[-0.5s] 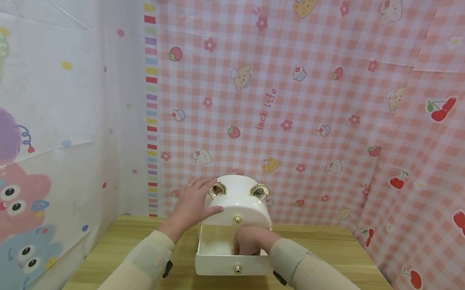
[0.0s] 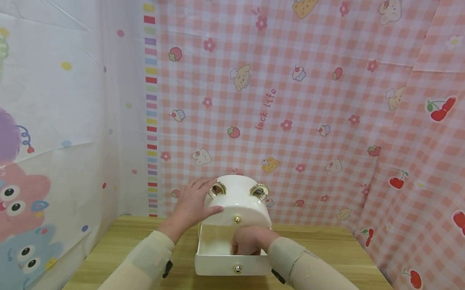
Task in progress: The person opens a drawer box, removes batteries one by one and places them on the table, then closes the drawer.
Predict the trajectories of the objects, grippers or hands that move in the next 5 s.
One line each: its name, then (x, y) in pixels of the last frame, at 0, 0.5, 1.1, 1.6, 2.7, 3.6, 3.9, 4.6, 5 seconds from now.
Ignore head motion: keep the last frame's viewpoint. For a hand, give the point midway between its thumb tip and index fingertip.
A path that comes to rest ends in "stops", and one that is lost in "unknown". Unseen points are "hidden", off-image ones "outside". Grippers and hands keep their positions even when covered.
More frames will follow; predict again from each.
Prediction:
blue battery: hidden hidden hidden hidden (249, 249) (247, 245) (252, 242) (281, 234) (297, 233)

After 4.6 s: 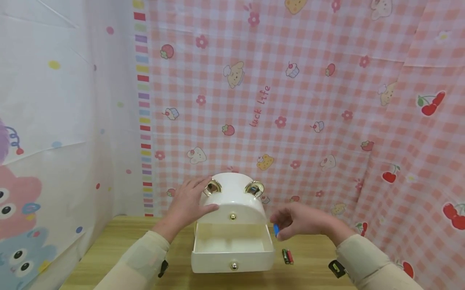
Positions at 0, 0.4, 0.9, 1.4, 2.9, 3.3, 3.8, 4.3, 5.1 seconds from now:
blue battery: (276, 230) (292, 229) (300, 233) (299, 247) (294, 254) stops
right hand: (271, 228) (284, 223) (291, 227) (291, 239) (288, 247) stops

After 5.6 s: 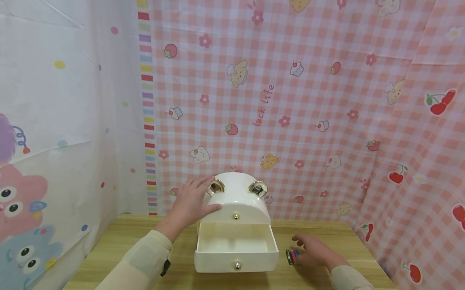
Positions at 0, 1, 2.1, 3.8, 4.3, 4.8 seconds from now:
right hand: (289, 245) (293, 229) (252, 233) unknown

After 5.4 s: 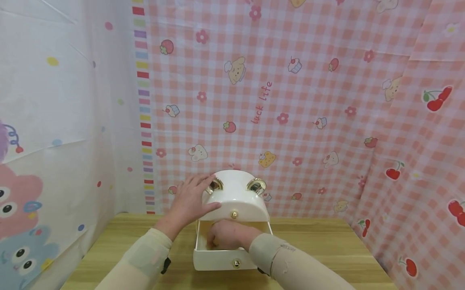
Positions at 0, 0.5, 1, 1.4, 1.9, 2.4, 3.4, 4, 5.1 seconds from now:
green and black battery: (214, 244) (217, 244) (216, 243) (218, 239) hidden hidden (284, 229) (299, 227) (304, 236)
right hand: (213, 244) (214, 246) (214, 245) (213, 244) (221, 241) (242, 232) (277, 224) (290, 219) (296, 230)

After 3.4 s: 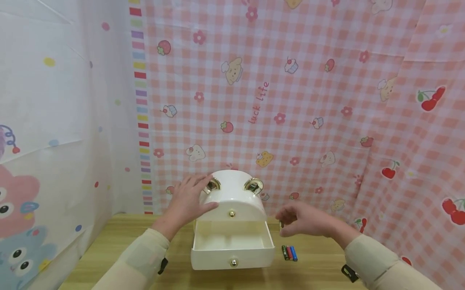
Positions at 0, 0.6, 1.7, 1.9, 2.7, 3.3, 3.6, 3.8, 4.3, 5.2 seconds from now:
green and black battery: (281, 228) (296, 226) (301, 235) (301, 237) (300, 247) (299, 251) stops
right hand: (274, 223) (287, 218) (293, 229) (293, 231) (292, 239) (293, 244) stops

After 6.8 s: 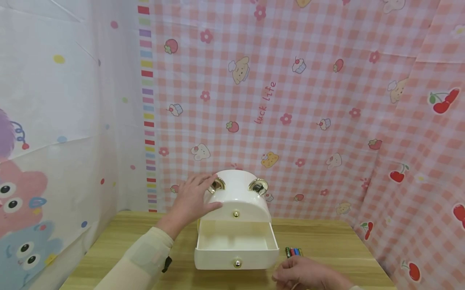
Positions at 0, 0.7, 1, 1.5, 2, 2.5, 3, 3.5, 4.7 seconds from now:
white drawer with gold knob: (236, 251) (236, 251) (236, 251) (236, 252) (236, 249) (236, 241) (235, 235) (235, 230) (234, 225)
right hand: (273, 272) (261, 260) (247, 259) (234, 261) (233, 259) (234, 249) (231, 242) (230, 235) (232, 230)

